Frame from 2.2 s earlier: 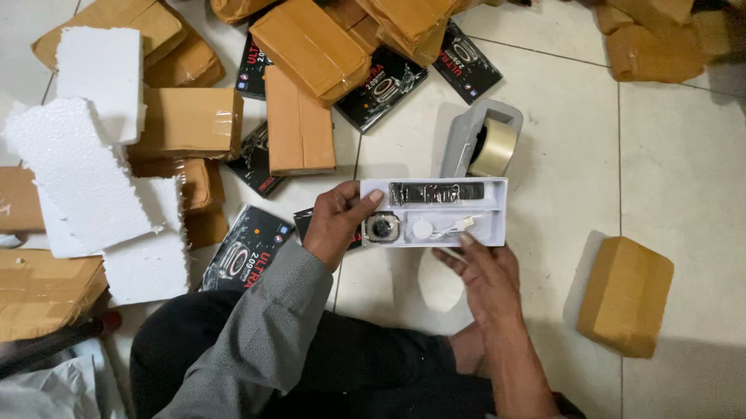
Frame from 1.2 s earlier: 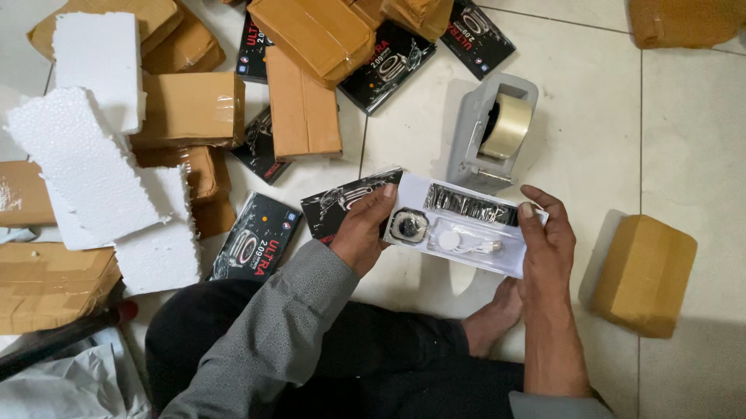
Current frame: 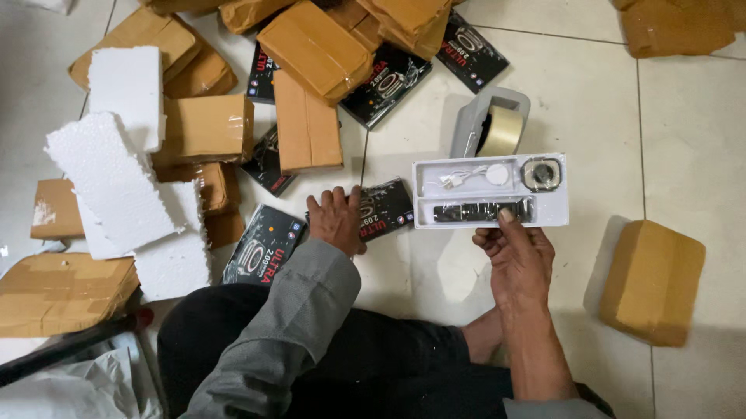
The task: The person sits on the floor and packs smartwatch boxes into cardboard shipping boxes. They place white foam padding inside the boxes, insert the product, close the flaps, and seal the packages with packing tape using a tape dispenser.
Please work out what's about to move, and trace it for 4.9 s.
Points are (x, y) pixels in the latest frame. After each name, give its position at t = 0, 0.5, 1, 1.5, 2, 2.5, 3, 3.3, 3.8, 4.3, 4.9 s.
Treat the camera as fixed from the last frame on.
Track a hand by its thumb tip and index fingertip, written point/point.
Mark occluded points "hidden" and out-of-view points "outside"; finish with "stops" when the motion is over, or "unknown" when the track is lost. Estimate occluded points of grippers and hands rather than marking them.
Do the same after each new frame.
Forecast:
white tray with smartwatch: (491, 192) (436, 212) (429, 217) (428, 239) hidden hidden hidden hidden hidden hidden hidden
black ULTRA smartwatch box lid: (375, 211) (433, 161) (422, 158) (441, 175) (443, 199) (458, 204) (456, 198) (479, 201) (458, 203) (433, 215) (425, 226)
left hand: (362, 250)/(351, 181) (398, 200)/(391, 142) (394, 211)/(390, 140) (420, 221)/(409, 157) (430, 254)/(423, 174) (445, 266)/(446, 175) (433, 272)/(459, 182) (455, 248)/(414, 159) (404, 186)/(394, 165) (389, 174)/(384, 201) (379, 188)/(380, 194)
right hand: (508, 212)/(506, 211) (457, 225)/(449, 223) (444, 226)/(437, 227) (436, 235)/(433, 235) (444, 232)/(437, 226) (461, 234)/(450, 222) (499, 229)/(468, 209) (501, 216)/(497, 198) (509, 209)/(511, 189) (487, 202)/(479, 202) (473, 225)/(468, 221)

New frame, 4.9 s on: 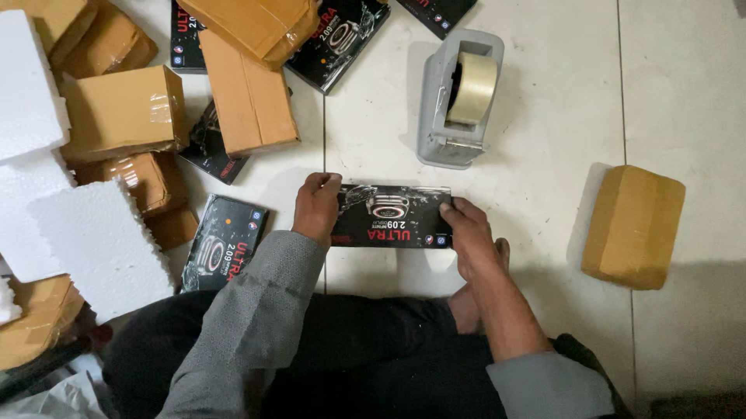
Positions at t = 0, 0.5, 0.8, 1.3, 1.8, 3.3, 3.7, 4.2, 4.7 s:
black ULTRA smartwatch box lid: (392, 216) (383, 226) (375, 199) (398, 199) (381, 243) (381, 250) (381, 250) (381, 250) (420, 221)
gray tape dispenser: (460, 97) (460, 97) (460, 97) (460, 97) (460, 97) (404, 87) (381, 104) (384, 110) (386, 103)
left hand: (337, 174)/(341, 179) (384, 190)/(374, 179) (342, 173)/(327, 163) (349, 172)/(352, 173) (368, 212)/(357, 182) (390, 184)/(383, 119) (378, 199)/(367, 135) (372, 190)/(351, 123) (258, 162)/(254, 125)
right hand: (444, 205)/(439, 200) (442, 195)/(444, 177) (418, 219)/(411, 206) (457, 201)/(451, 194) (428, 211)/(439, 194) (424, 185)/(426, 129) (415, 190)/(409, 134) (408, 203)/(422, 147) (437, 262)/(432, 191)

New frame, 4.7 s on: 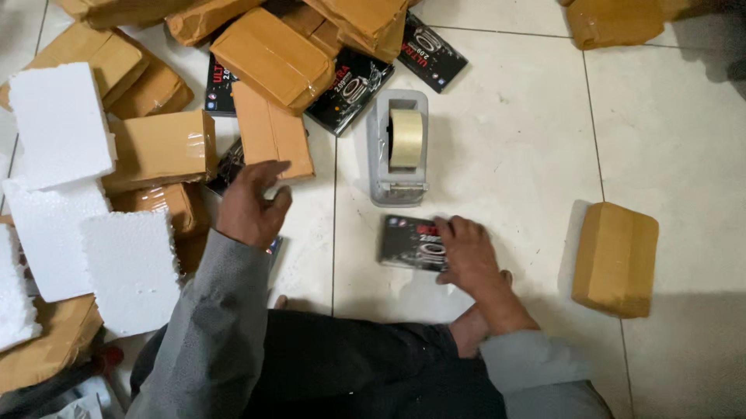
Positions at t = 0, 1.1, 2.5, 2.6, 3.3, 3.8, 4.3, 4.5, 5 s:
black ULTRA smartwatch box lid: (425, 244) (481, 197) stops
rough-edged white foam sheet: (132, 272) (132, 272) (368, 244) (326, 219) stops
tape-covered brown cardboard box: (273, 59) (273, 59) (273, 59) (273, 59) (280, 62) (431, 211) (431, 220) (432, 216) (402, 229)
left hand: (292, 183)/(289, 153) (322, 229)/(305, 226) (355, 218)/(310, 180) (336, 189)/(301, 160) (274, 92)/(278, 96) (409, 283)/(410, 248) (390, 222)/(397, 219) (386, 222)/(393, 213) (386, 224)/(387, 204)
right hand: (442, 282)/(437, 217) (480, 232)/(511, 216) (429, 248)/(448, 237) (433, 239)/(452, 228) (424, 243)/(444, 226) (440, 229)/(443, 217) (455, 220)/(447, 201) (456, 216)/(445, 198) (417, 249)/(419, 223)

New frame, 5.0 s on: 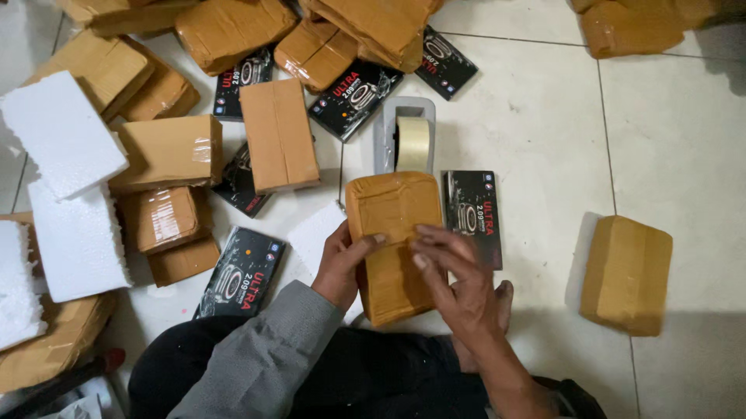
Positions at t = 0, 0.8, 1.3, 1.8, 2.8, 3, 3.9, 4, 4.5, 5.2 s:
tape-covered brown cardboard box: (396, 247) (423, 269) (426, 270) (408, 273) (393, 274) (323, 226) (339, 243) (347, 238) (334, 219) (334, 219)
rectangular white foam sheet: (79, 239) (79, 239) (79, 239) (79, 239) (79, 239) (79, 239) (79, 239) (79, 239) (79, 239) (73, 201)
left hand: (382, 240)/(384, 219) (403, 278)/(411, 253) (417, 286)/(421, 255) (390, 246)/(408, 230) (379, 227)/(369, 196) (308, 188)/(279, 164) (306, 197)/(293, 187) (321, 207)/(302, 196) (282, 155)/(262, 144) (77, 200)/(82, 202)
right hand: (414, 266)/(415, 239) (434, 243)/(447, 216) (466, 220)/(458, 215) (412, 255)/(449, 213) (437, 238)/(426, 219) (447, 230)/(443, 218) (401, 265)/(400, 267) (406, 257)/(401, 261) (409, 273)/(419, 245) (435, 280)/(450, 248)

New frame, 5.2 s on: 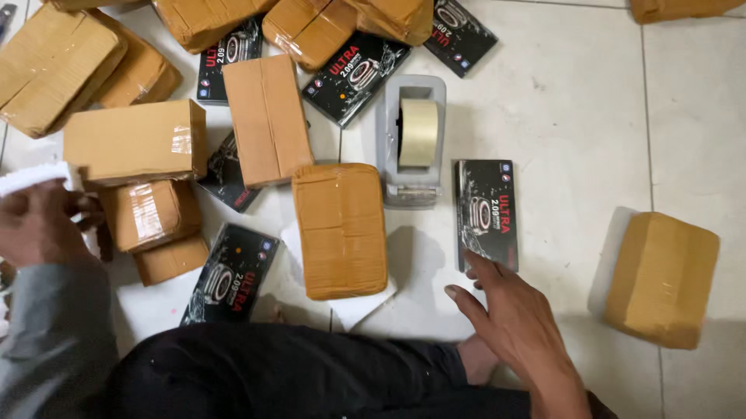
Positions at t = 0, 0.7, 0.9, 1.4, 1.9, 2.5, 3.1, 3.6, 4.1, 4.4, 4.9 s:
rough-edged white foam sheet: (350, 304) (350, 304) (350, 304) (350, 304) (350, 304) (350, 304) (350, 304) (350, 304) (350, 304) (350, 304) (297, 243)
brown cardboard box with loose flaps: (152, 214) (123, 195) (109, 185) (428, 232) (419, 236) (387, 260) (398, 276) (393, 282) (362, 248) (237, 123) (231, 113)
smooth white foam pad: hidden hidden hidden hidden (434, 255) (393, 279) (398, 297) (395, 295) (360, 248) (244, 118) (238, 109)
rectangular white foam sheet: (41, 192) (32, 231) stops
left hand: (58, 182)/(66, 182) (107, 246)/(126, 245) (164, 269)/(205, 254) (398, 258)/(398, 226) (396, 237)/(398, 220) (377, 242)/(334, 169) (347, 231)/(355, 201) (384, 243)/(360, 209) (291, 194)/(294, 184) (96, 160)/(136, 180) (71, 152)/(131, 174)
right hand: (452, 286)/(470, 247) (448, 261)/(466, 236) (427, 263)/(430, 232) (463, 245)/(464, 217) (441, 267)/(483, 202) (454, 281)/(474, 245) (465, 261)/(487, 202) (454, 261)/(468, 205) (493, 234)/(498, 208) (397, 271)/(417, 247) (313, 204)/(333, 172)

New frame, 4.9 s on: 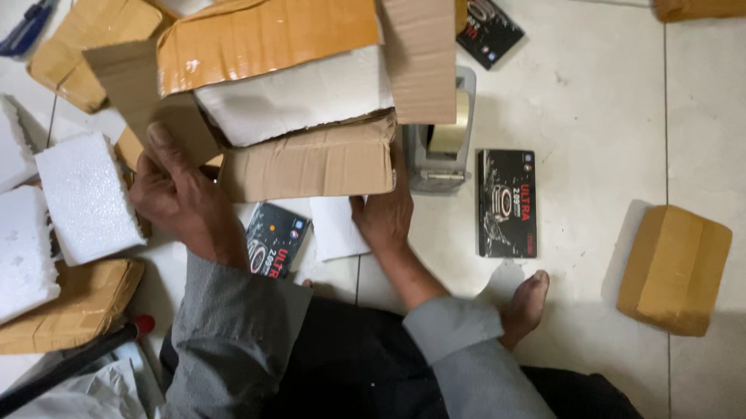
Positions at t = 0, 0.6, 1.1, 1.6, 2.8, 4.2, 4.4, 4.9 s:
rough-edged white foam sheet: (337, 227) (605, 278) (424, 367) (483, 261) (555, 246) (489, 309) (479, 317) (437, 275)
brown cardboard box with loose flaps: (291, 99) (354, 193) (434, 268) (423, 290) (475, 355) stops
smooth white foam pad: (296, 95) (354, 174) (381, 202) (401, 222) (420, 208) (389, 207) (384, 212) (351, 208)
left hand: (154, 130)/(198, 153) (247, 140)/(250, 154) (373, 191)/(370, 183) (374, 245)/(375, 193) (422, 255)/(403, 204) (407, 243)/(383, 180) (396, 239)/(363, 176) (357, 205)/(355, 202)
right hand: (348, 191)/(369, 160) (584, 278)/(611, 274) (439, 301)/(422, 275) (489, 235)/(479, 229) (532, 235)/(533, 236) (482, 269)/(512, 269) (470, 270)/(498, 266) (447, 254)/(469, 250)

